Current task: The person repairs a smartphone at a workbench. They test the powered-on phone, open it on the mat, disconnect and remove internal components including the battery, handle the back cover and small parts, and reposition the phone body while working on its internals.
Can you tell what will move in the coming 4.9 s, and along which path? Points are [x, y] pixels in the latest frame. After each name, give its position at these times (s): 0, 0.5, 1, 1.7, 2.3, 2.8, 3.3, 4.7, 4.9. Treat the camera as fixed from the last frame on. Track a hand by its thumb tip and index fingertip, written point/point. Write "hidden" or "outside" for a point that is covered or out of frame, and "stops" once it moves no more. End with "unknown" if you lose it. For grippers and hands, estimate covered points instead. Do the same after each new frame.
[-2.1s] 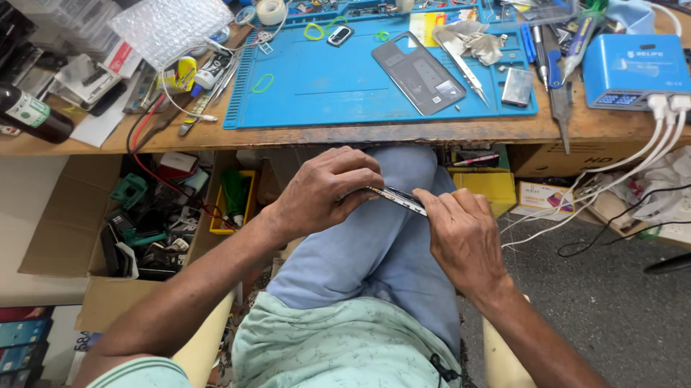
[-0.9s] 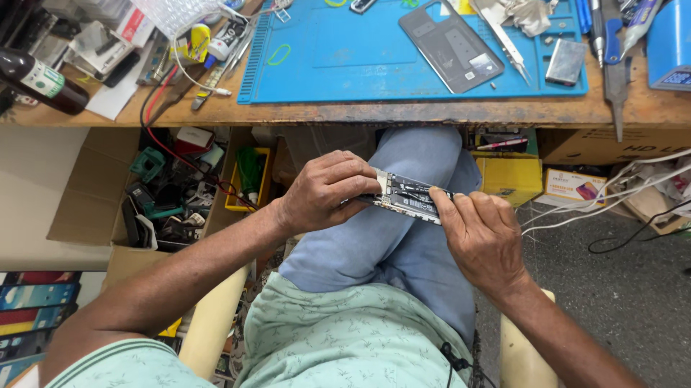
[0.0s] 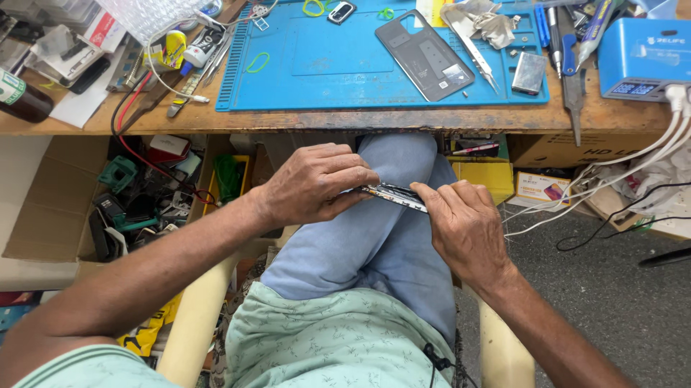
black smartphone with back removed: [395, 196] [394, 188] [391, 178] [402, 167] [371, 180] [375, 185] [371, 179] [385, 181] [387, 182]
white charging cable: [527, 213] [523, 216] [506, 223] [502, 221] [429, 277] [431, 278] [430, 270] [437, 272] [437, 272]
left hand: [367, 199]/[371, 184] [371, 189]/[372, 175] [384, 175]/[376, 147] [401, 195]/[377, 135] [366, 182]/[366, 140] [369, 186]/[372, 146] [371, 186]/[370, 156] [391, 172]/[387, 153] [392, 172]/[387, 151]
right hand: [432, 205]/[416, 183] [425, 207]/[415, 183] [396, 222]/[408, 195] [396, 214]/[423, 169] [402, 186]/[397, 181] [397, 189]/[394, 184] [400, 186]/[398, 186] [410, 185]/[408, 183] [410, 185]/[408, 183]

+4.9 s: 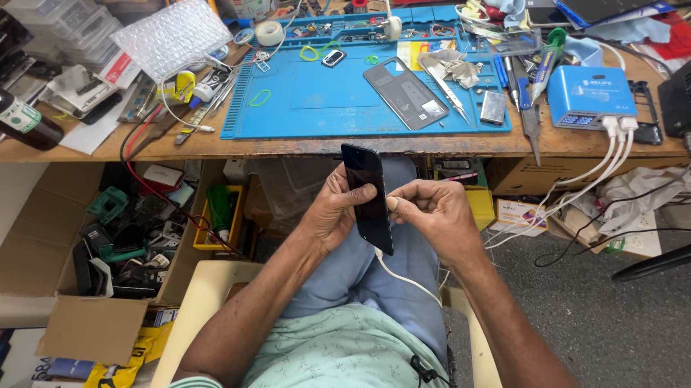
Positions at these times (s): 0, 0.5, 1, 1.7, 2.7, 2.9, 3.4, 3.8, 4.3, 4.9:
black smartphone with back removed: [368, 199] [362, 200] [361, 201] [352, 190] [408, 304] [396, 297] [387, 190] [409, 181] [424, 216] [439, 264]
white charging cable: [417, 286] [416, 285] [417, 286] [499, 258] [546, 225] [539, 232] [509, 265] [504, 262] [520, 257] [561, 211]
left hand: [373, 190]/[368, 171] [361, 188]/[358, 173] [361, 190]/[357, 174] [353, 189]/[343, 171] [394, 311]/[390, 311] [371, 293]/[376, 285] [382, 223]/[383, 200] [398, 188]/[401, 158] [418, 212]/[426, 186] [416, 258]/[417, 258]
right hand: [390, 202]/[388, 201] [382, 202]/[379, 201] [382, 204]/[380, 202] [385, 249]/[394, 209] [428, 248]/[436, 226] [424, 254]/[427, 231] [393, 234]/[400, 225] [397, 230]/[404, 211] [431, 219]/[439, 204] [456, 219]/[464, 208]

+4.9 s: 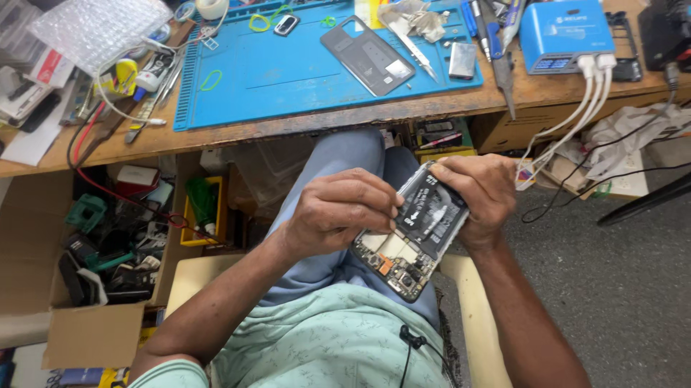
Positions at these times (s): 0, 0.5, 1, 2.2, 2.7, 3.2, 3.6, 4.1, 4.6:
black smartphone with back removed: [412, 231] [400, 250] [382, 149] [393, 133] [385, 132] stops
white charging cable: [531, 162] [533, 169] [474, 219] [418, 227] stops
left hand: [388, 228]/[387, 229] [369, 242]/[373, 243] [369, 132]/[374, 124] [387, 118]/[391, 110] [378, 114]/[380, 111] stops
right hand: [429, 183]/[434, 170] [418, 204]/[424, 186] [371, 195]/[377, 180] [378, 186]/[387, 182] [373, 186]/[376, 170] stops

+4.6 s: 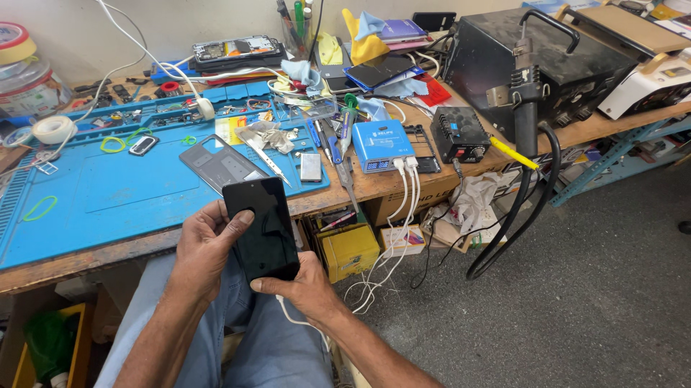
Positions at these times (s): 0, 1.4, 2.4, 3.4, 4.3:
left hand: [249, 215]/[250, 215] [257, 211]/[262, 205] [257, 209]/[258, 210] stops

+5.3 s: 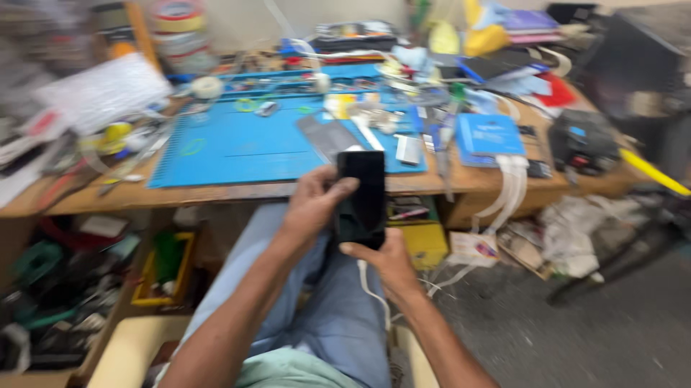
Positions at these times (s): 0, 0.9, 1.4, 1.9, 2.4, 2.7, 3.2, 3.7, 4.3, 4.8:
black smartphone with back removed: [361, 199] [365, 201] [367, 203] [367, 203] [360, 202] [361, 202] [359, 202] [351, 208] [266, 240] [261, 243]
white charging cable: [380, 302] [378, 294] [378, 297] [377, 299] [382, 311] [381, 312] [379, 311] [392, 322] [353, 288] [350, 290]
left hand: [355, 183]/[358, 181] [358, 186]/[346, 196] [360, 187]/[346, 199] [360, 190]/[346, 201] [348, 193]/[345, 191] [348, 192]/[345, 189] [348, 191]/[346, 188] [348, 252]/[317, 200] [307, 247]/[294, 234] [304, 257]/[290, 241]
right hand: [343, 250]/[348, 236] [347, 250]/[350, 235] [346, 252]/[350, 241] [347, 253]/[348, 233] [378, 223]/[357, 222] [366, 237]/[354, 233] [354, 249]/[349, 240] [356, 247]/[367, 236] [329, 279]/[330, 244] [320, 280]/[319, 265]

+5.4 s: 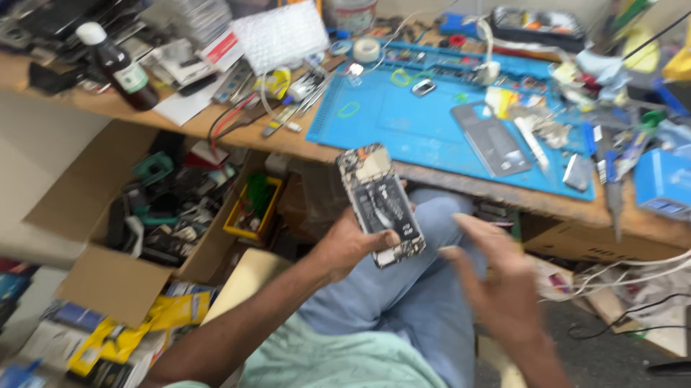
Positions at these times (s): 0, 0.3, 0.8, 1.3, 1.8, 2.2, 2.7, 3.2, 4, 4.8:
black smartphone with back removed: [380, 205] [383, 193] [414, 172] [413, 178] [414, 175] [412, 174] [415, 177] [416, 177] [415, 174] [416, 170]
left hand: [398, 239]/[400, 197] [397, 219]/[398, 202] [360, 175]/[362, 129] [373, 191]/[381, 143] [382, 197]/[395, 152] [378, 183]/[387, 141] [380, 189]/[388, 156] [380, 189]/[386, 161] [385, 188]/[382, 140] [381, 189]/[379, 143]
right hand: [449, 255]/[462, 220] [395, 236]/[419, 177] [436, 200]/[439, 147] [498, 213]/[511, 182] [475, 194]/[469, 165] [463, 186]/[449, 149] [467, 180]/[452, 150] [469, 177]/[448, 153] [424, 178]/[390, 155] [441, 134]/[412, 117]

